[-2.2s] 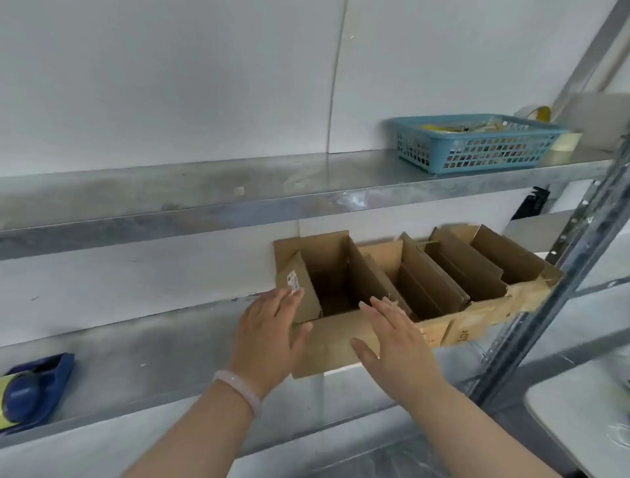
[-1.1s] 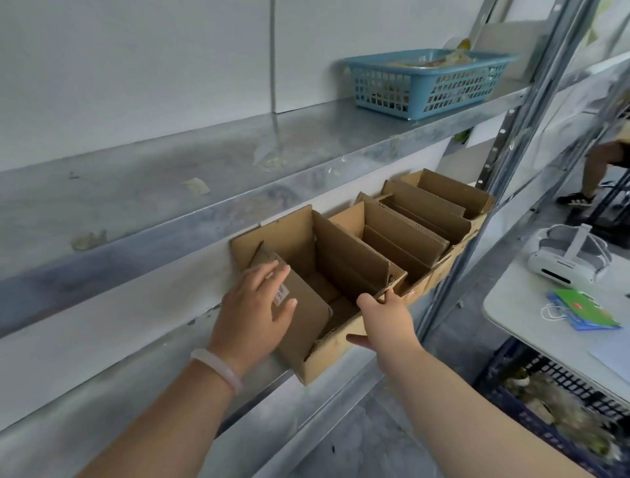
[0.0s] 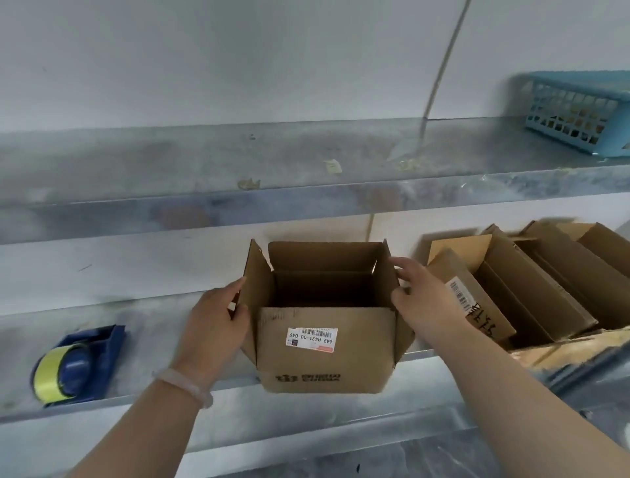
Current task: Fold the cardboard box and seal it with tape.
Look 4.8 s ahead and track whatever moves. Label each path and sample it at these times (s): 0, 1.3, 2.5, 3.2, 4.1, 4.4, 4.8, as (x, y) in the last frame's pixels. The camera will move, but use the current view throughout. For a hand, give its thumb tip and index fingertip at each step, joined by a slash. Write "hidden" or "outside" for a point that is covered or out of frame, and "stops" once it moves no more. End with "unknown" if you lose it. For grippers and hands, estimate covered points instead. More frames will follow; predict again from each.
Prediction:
left hand: (244, 297)/(246, 270) (263, 311)/(258, 280) (296, 320)/(299, 304) (300, 369)/(299, 315) (256, 301)/(288, 312) (290, 332)/(285, 306) (289, 332)/(261, 294)
right hand: (396, 286)/(391, 255) (342, 340)/(330, 320) (388, 300)/(391, 268) (377, 408)/(395, 296) (364, 324)/(369, 317) (356, 317)/(371, 291) (355, 266)/(382, 213)

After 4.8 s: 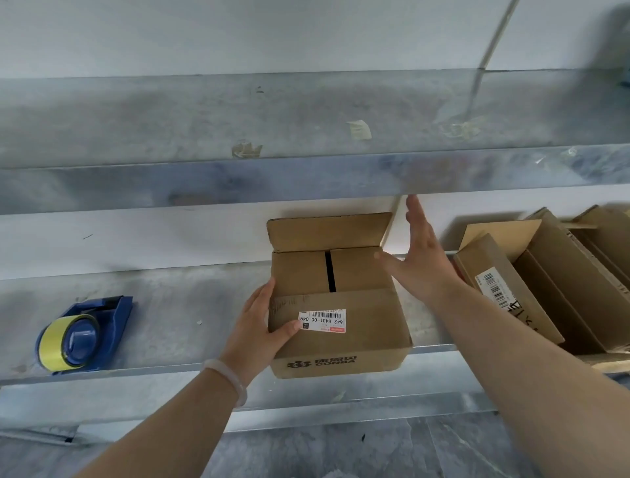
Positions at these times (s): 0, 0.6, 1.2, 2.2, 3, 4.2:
cardboard box with white labels: (335, 301) (331, 310) (343, 310) stops
blue tape dispenser with yellow roll: (84, 335) (84, 335) (84, 335) (155, 294) (340, 267) (347, 271)
left hand: (299, 319)/(271, 275) (302, 320)/(284, 276) (310, 320)/(295, 285) (124, 303)/(129, 308) (305, 283)/(340, 274) (287, 258)/(302, 275)
right hand: (378, 252)/(416, 192) (361, 316)/(364, 275) (349, 322)/(349, 273) (333, 322)/(336, 276) (367, 270)/(335, 273) (359, 264)/(340, 248)

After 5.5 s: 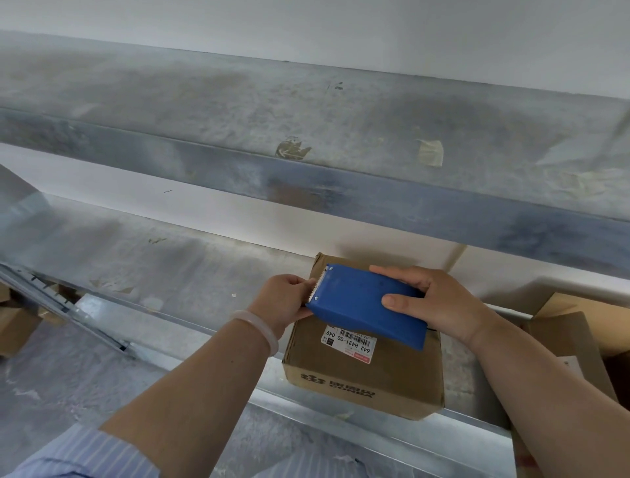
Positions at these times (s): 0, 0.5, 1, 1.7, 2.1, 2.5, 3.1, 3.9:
blue tape dispenser with yellow roll: (366, 305) (379, 307) (390, 307) (380, 308) (374, 304) (370, 306) (371, 306) (416, 314)
left hand: (315, 280)/(318, 290) (309, 281)/(313, 286) (308, 280)/(310, 285) (291, 282)/(300, 291) (276, 283)/(283, 293) (286, 297)/(289, 310) (304, 276)/(309, 282) (316, 281)/(324, 279)
right hand: (382, 296)/(372, 264) (391, 301)/(382, 275) (398, 303)/(384, 274) (384, 304)/(368, 274) (381, 300)/(366, 270) (374, 302)/(359, 272) (368, 301)/(359, 272) (419, 311)/(399, 280)

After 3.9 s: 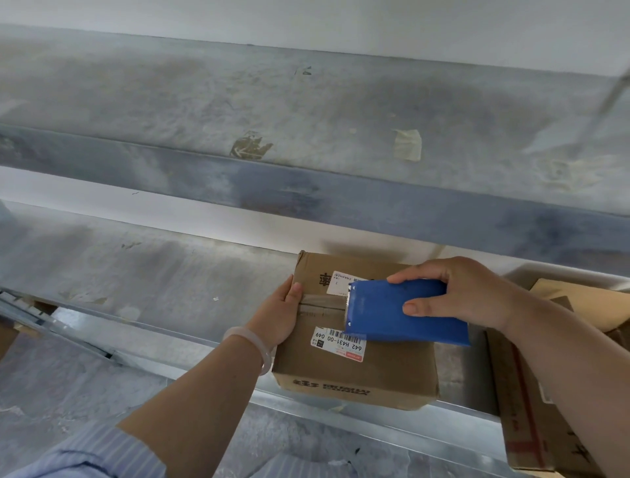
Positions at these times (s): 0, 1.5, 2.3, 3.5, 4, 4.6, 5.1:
blue tape dispenser with yellow roll: (404, 311) (435, 331) (479, 355) (473, 363) (457, 374) (458, 319) (422, 336)
left hand: (300, 280)/(309, 276) (351, 296)/(351, 263) (364, 292)/(359, 258) (371, 303)/(365, 264) (370, 302)/(365, 264) (344, 294)/(336, 258) (339, 292)/(333, 257)
right hand: (406, 309)/(385, 277) (440, 327)/(418, 288) (479, 352)/(456, 313) (454, 349)/(442, 319) (434, 350)/(435, 325) (450, 347)/(425, 302) (411, 386)/(411, 342)

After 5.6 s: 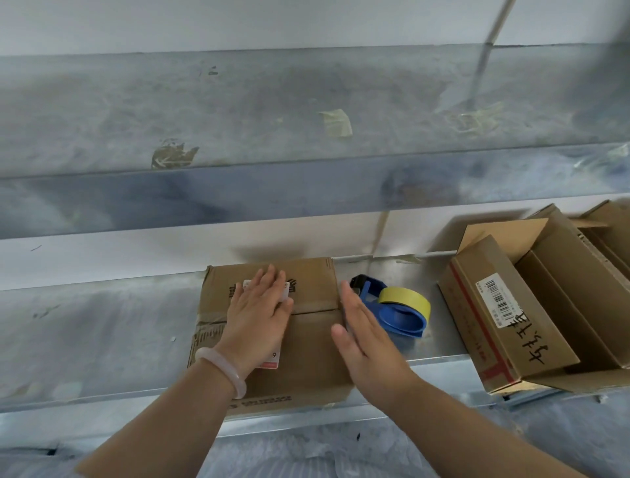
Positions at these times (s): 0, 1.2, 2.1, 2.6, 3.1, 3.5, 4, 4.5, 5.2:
cardboard box with white labels: (273, 332) (273, 332) (274, 329) (263, 335) (258, 335) (264, 334) (276, 321) stops
blue tape dispenser with yellow roll: (392, 306) (392, 306) (392, 306) (392, 306) (392, 306) (392, 306) (383, 312) (384, 307) (419, 302)
left hand: (288, 291)/(283, 263) (255, 352)/(239, 306) (223, 301)/(219, 292) (185, 327)/(185, 304) (196, 331)/(171, 297) (227, 375)/(192, 330) (264, 361)/(232, 317) (374, 299)/(378, 265) (405, 285)/(403, 273)
right hand: (332, 324)/(340, 281) (294, 348)/(316, 287) (303, 292)/(321, 280) (298, 293)/(322, 258) (269, 408)/(264, 326) (304, 400)/(287, 338) (380, 313)/(383, 311) (376, 336)/(371, 325) (436, 339)/(427, 341)

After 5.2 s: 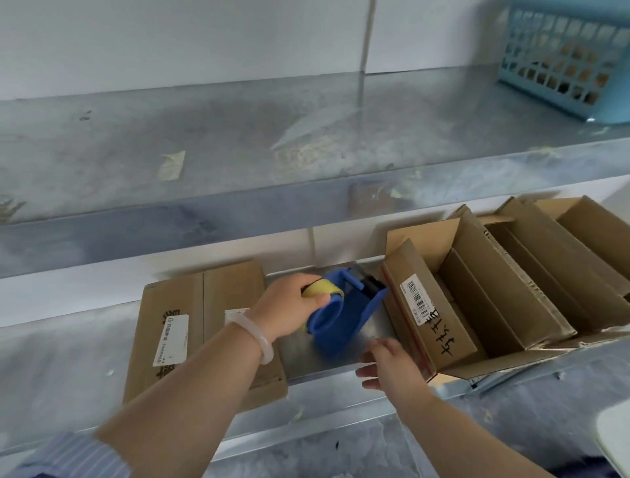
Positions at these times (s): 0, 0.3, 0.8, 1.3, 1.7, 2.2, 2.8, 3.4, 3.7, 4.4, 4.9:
blue tape dispenser with yellow roll: (345, 309) (343, 304) (347, 310) (328, 397) (287, 413) (306, 385) (328, 382) (316, 378) (319, 376) (359, 373) (318, 387)
left hand: (329, 294)/(330, 282) (307, 296)/(322, 287) (316, 339)/(335, 341) (252, 335)/(277, 342) (220, 356)/(239, 356) (103, 397)/(114, 398) (102, 415)/(109, 416) (121, 403)/(125, 410) (164, 356)/(164, 321) (245, 367)/(253, 323) (246, 369)/(254, 321)
right hand: (370, 341)/(362, 344) (364, 320)/(345, 314) (374, 295)/(344, 290) (342, 405)/(312, 344) (306, 426)/(267, 354) (327, 392)/(284, 339) (343, 386)/(305, 340) (325, 382)/(294, 340) (324, 380)/(296, 339) (359, 375)/(329, 332) (297, 382)/(282, 339)

